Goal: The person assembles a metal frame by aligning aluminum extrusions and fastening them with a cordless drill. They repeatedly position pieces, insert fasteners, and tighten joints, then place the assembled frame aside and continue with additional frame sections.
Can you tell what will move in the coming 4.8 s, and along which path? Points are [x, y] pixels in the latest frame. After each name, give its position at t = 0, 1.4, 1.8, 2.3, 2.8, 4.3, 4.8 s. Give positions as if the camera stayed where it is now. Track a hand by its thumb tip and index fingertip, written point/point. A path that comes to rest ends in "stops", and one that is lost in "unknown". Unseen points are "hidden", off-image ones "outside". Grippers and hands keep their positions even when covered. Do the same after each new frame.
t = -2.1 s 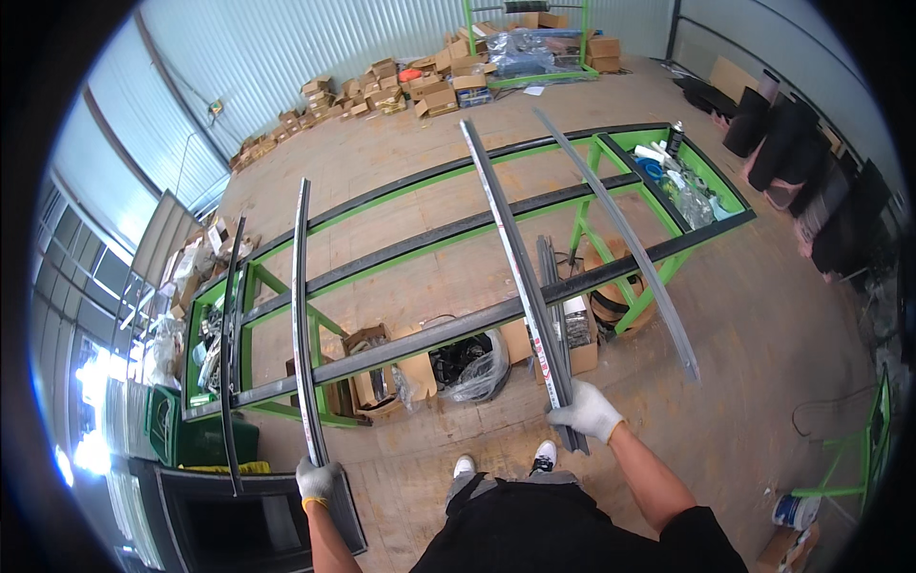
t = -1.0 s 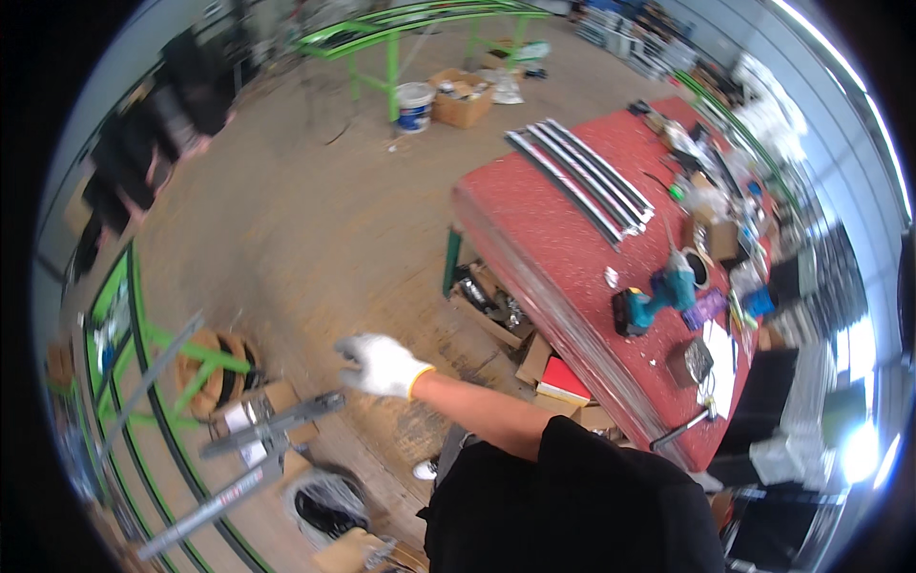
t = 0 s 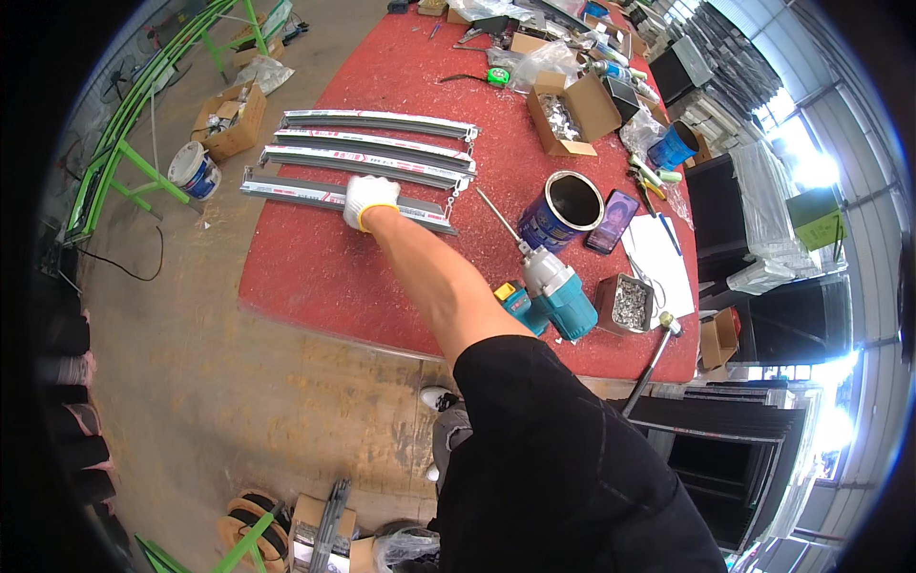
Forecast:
short aluminum extrusion with corner connectors: [351, 199] [370, 524] [374, 529] [399, 570] outside [449, 513] [458, 480]
left hand: [379, 529]/[383, 527] outside [413, 565]/[397, 571] outside outside [441, 552]/[434, 558] [463, 527]/[439, 525]
right hand: [356, 203]/[361, 191] [381, 520]/[372, 516] [404, 558]/[389, 545] [381, 571]/[359, 571] [329, 520]/[320, 507] [582, 343]/[582, 341] [630, 255]/[622, 244]

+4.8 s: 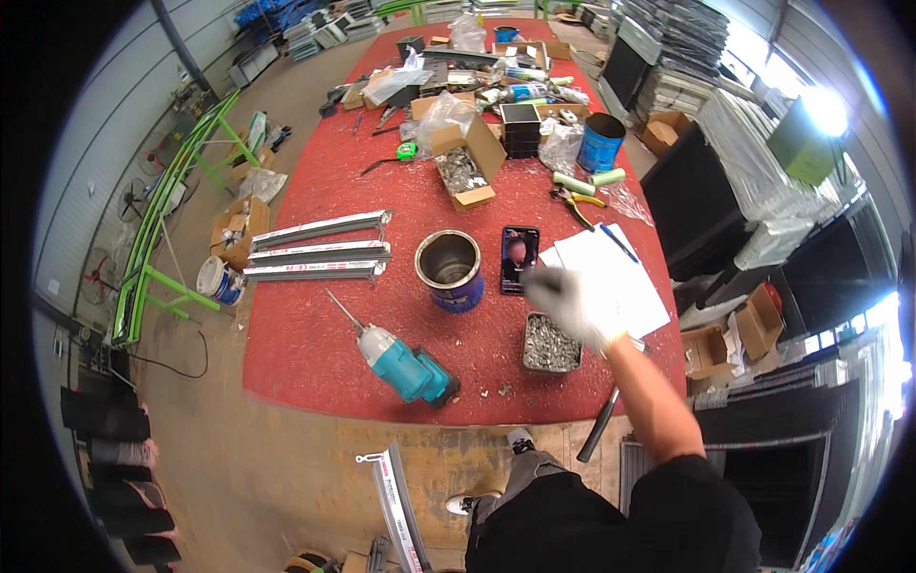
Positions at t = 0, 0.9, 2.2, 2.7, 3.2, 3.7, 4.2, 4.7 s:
short aluminum extrusion with corner connectors: [399, 523] [404, 528] [417, 537] [454, 562] [460, 559] [458, 558] [459, 558] [469, 560]
small metal clip: hidden hidden [544, 327] [482, 489] [482, 487] [476, 484] stops
left hand: [426, 567]/[407, 564] [443, 561]/outside outside outside outside outside outside outside
right hand: [532, 290]/[527, 279] [458, 171]/[461, 170] [564, 346]/[551, 329] [497, 473]/[486, 464] [487, 474]/[481, 467] [481, 473]/[474, 464] [476, 475]/[472, 467] [484, 480]/[478, 476]

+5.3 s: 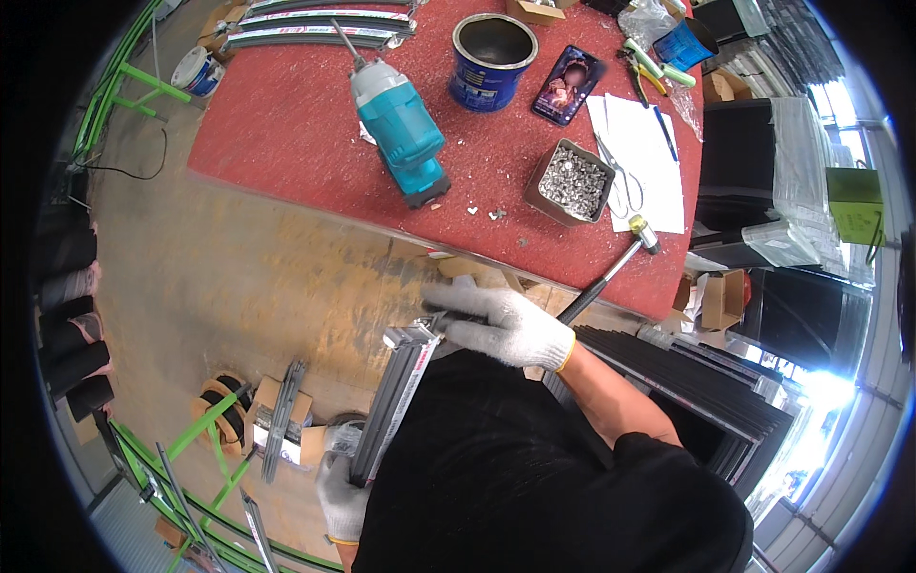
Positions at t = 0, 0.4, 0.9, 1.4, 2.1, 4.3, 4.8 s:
long gray aluminum extrusion with printed film: [261, 540] [261, 540] [261, 540] [261, 540] [261, 540] [223, 541] [218, 536]
short aluminum extrusion with corner connectors: [386, 411] [384, 404] [389, 405] [388, 408] [375, 404] [305, 467] [300, 472]
left hand: [376, 473]/[358, 471] [373, 464]/[354, 462] [375, 461]/[358, 461] [370, 468]/[357, 463] [372, 463]/[360, 459] [245, 481]/[253, 477] [243, 472]/[250, 472]
right hand: [463, 321]/[443, 300] [527, 240]/[533, 235] [470, 268]/[464, 269] [441, 302]/[438, 298] [410, 328]/[404, 321] [256, 445]/[268, 424] [259, 459]/[274, 433]

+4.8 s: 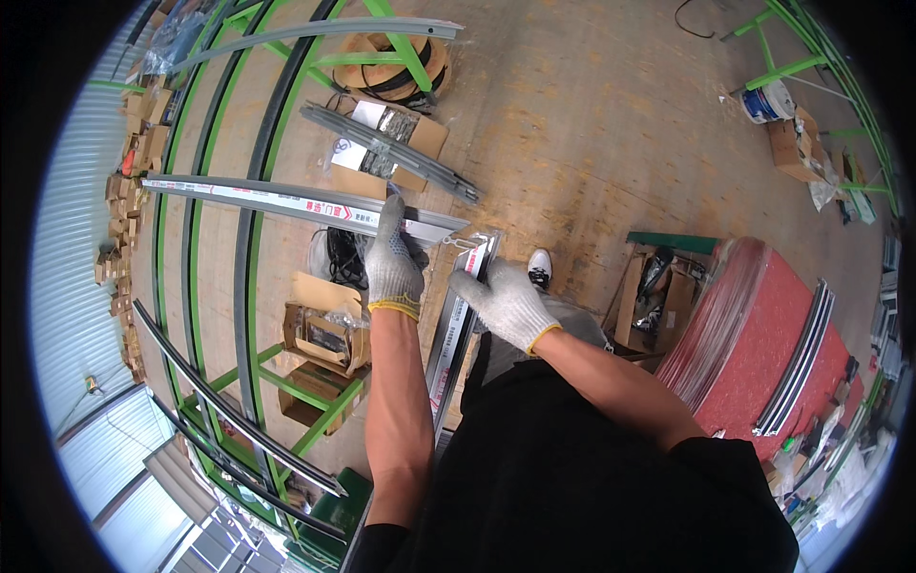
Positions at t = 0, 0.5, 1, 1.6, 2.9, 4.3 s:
long gray aluminum extrusion with printed film: [291, 202] [291, 208] [289, 207] [294, 207] [282, 200] [268, 194]
short aluminum extrusion with corner connectors: [448, 352] [443, 350] [435, 343] [433, 342] [431, 343] [427, 346]
left hand: [398, 201]/[398, 213] [391, 197]/[398, 216] [391, 198]/[400, 215] [393, 198]/[400, 214] [346, 185]/[362, 184] [389, 481]/[417, 457]
right hand: [452, 277]/[483, 291] [448, 275]/[475, 285] [440, 272]/[467, 285] [435, 270]/[454, 278] [431, 257]/[484, 206] [435, 186]/[454, 176]

